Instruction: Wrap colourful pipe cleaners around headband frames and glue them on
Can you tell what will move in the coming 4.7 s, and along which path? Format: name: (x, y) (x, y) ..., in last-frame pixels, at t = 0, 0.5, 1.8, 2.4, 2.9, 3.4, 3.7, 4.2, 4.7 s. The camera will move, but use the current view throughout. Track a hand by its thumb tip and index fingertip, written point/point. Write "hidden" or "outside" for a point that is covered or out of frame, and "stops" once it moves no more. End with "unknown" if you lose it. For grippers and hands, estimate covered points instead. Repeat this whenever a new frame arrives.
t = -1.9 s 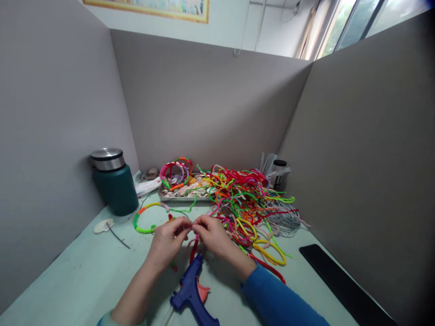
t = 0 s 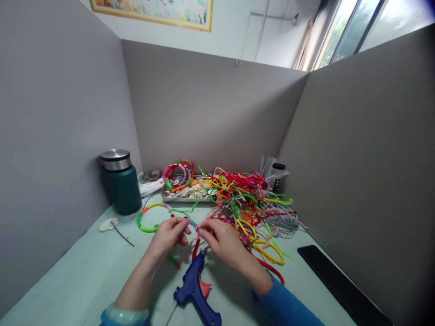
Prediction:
blue hot glue gun: (192, 285) (201, 281) (215, 235) (214, 236) (215, 235) (203, 272) (195, 282) stops
pink, blue and multicolour wrapped headband: (188, 220) (185, 223) (186, 220) (188, 221) (187, 219) (179, 220) (177, 220) (176, 210) (183, 207)
short crinkled red pipe cleaner: (173, 216) hidden (172, 215) (172, 215) (172, 215) (174, 231) stops
left hand: (190, 220)/(188, 227) (183, 217)/(180, 223) (186, 218)/(186, 220) (188, 219)/(187, 223) (187, 219)/(187, 223) (170, 210)/(168, 212) (167, 210)/(165, 212) (163, 208)/(162, 208) unknown
right hand: (200, 236)/(199, 236) (214, 320)/(207, 275) (213, 243)/(203, 249) (211, 244)/(203, 252) (210, 244)/(204, 255) (209, 293)/(211, 274) (198, 253)/(200, 249) (194, 214)/(193, 214) (201, 211)/(200, 212)

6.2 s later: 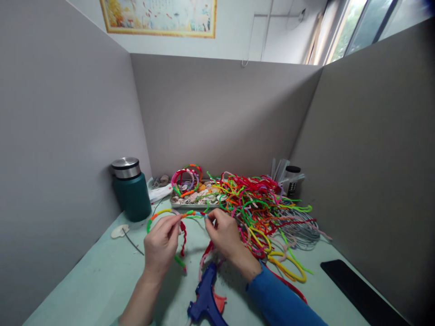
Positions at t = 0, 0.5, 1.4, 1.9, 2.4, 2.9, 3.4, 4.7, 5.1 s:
left hand: (181, 225)/(185, 217) (182, 221)/(180, 212) (178, 217)/(181, 217) (181, 219)/(183, 215) (183, 219)/(183, 211) (182, 221)/(183, 218) (180, 221)/(179, 212) (179, 220)/(178, 211) unknown
right hand: (209, 219)/(208, 222) (209, 218)/(209, 220) (209, 218)/(208, 220) (210, 219)/(208, 220) (210, 218)/(208, 220) (206, 218)/(204, 211) (207, 217)/(204, 217) (205, 220)/(201, 211) (204, 220)/(203, 212)

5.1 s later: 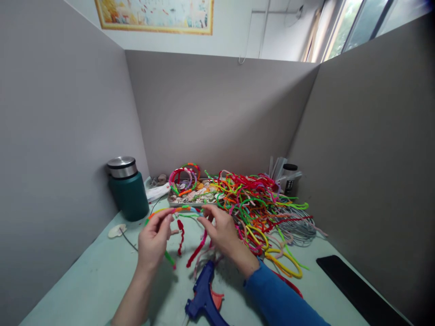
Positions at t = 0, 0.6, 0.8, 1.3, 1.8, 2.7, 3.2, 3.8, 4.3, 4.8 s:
pink, blue and multicolour wrapped headband: (186, 208) (190, 198) (189, 194) (191, 200) (182, 192) (191, 189) (206, 150) (180, 170) (181, 174) (181, 174)
short crinkled red pipe cleaner: (182, 237) (182, 239) (182, 239) (182, 238) (183, 238) (182, 243) hidden hidden (173, 238) (176, 231)
right hand: (201, 218)/(201, 211) (210, 211)/(207, 212) (205, 217)/(205, 217) (205, 217)/(204, 215) (201, 221)/(201, 220) (206, 212)/(208, 220) (217, 175)/(216, 183) (188, 185)/(190, 185) (204, 189)/(201, 191) (227, 240)/(221, 240)

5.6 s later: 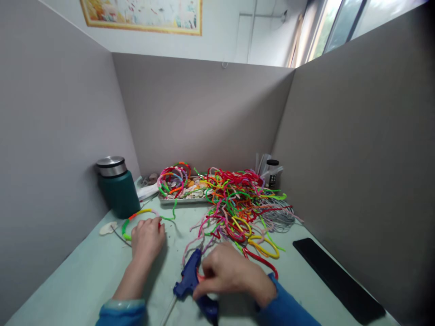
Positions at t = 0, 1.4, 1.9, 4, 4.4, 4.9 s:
blue hot glue gun: (191, 280) (181, 277) (131, 281) (91, 269) stops
short crinkled red pipe cleaner: (160, 224) (155, 239) (155, 239) (155, 239) (168, 223) (161, 226)
left hand: (162, 224)/(161, 221) (115, 237)/(110, 244) (96, 247)/(99, 248) (183, 315)/outside (170, 225)/(169, 226) (161, 228)/(161, 229)
right hand: (196, 290)/(211, 279) (179, 318)/(184, 315) (148, 307)/(154, 298) (180, 271)/(183, 271) (191, 262)/(190, 262) (182, 228)/(189, 211)

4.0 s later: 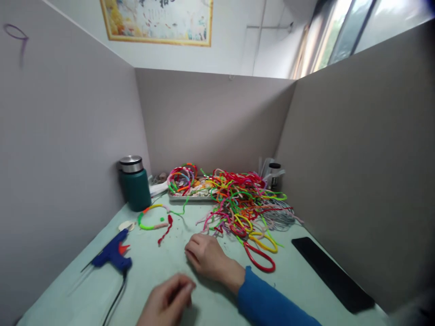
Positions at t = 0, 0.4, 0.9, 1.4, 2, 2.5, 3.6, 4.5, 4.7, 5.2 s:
short crinkled red pipe cleaner: (167, 231) (177, 216) (170, 219) stops
green pipe cleaner: (182, 214) (182, 214) (187, 213) (207, 225) (206, 229) (204, 233) (200, 232) stops
left hand: (192, 285)/(193, 298) (179, 216)/(178, 218) (171, 219)/(170, 221) (169, 221)/(170, 223) (172, 219)/(170, 225) stops
right hand: (188, 254)/(190, 255) (198, 248)/(197, 248) (189, 220)/(196, 206) (213, 220)/(212, 231) (209, 228)/(213, 239) (208, 231)/(214, 241) (204, 233)/(208, 241) stops

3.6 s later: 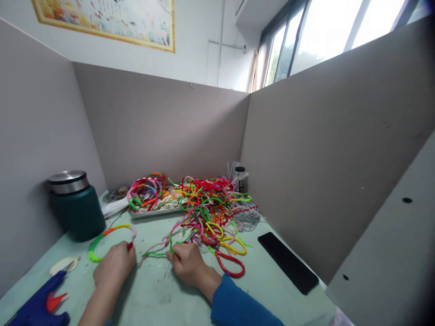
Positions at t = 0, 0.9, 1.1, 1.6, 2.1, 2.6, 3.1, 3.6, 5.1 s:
short crinkled red pipe cleaner: (130, 246) (130, 246) (130, 247) (129, 246) (130, 245) (125, 254) (119, 265) stops
green pipe cleaner: (166, 254) (164, 256) (164, 256) (166, 256) (165, 255) (165, 254) (173, 235) (168, 241) (181, 230)
left hand: (132, 247)/(130, 254) (132, 246)/(129, 253) (131, 245)/(130, 253) (132, 244)/(130, 252) (132, 242)/(130, 247) (134, 240)/(132, 242) (160, 237)/(163, 239) (152, 236)/(151, 240) (160, 237)/(163, 234)
right hand: (170, 255)/(175, 264) (167, 259)/(173, 266) (168, 259)/(174, 266) (170, 257)/(176, 266) (169, 256)/(176, 264) (170, 254)/(175, 263) (182, 235)/(176, 240) (186, 231)/(179, 238) (193, 224)/(190, 228)

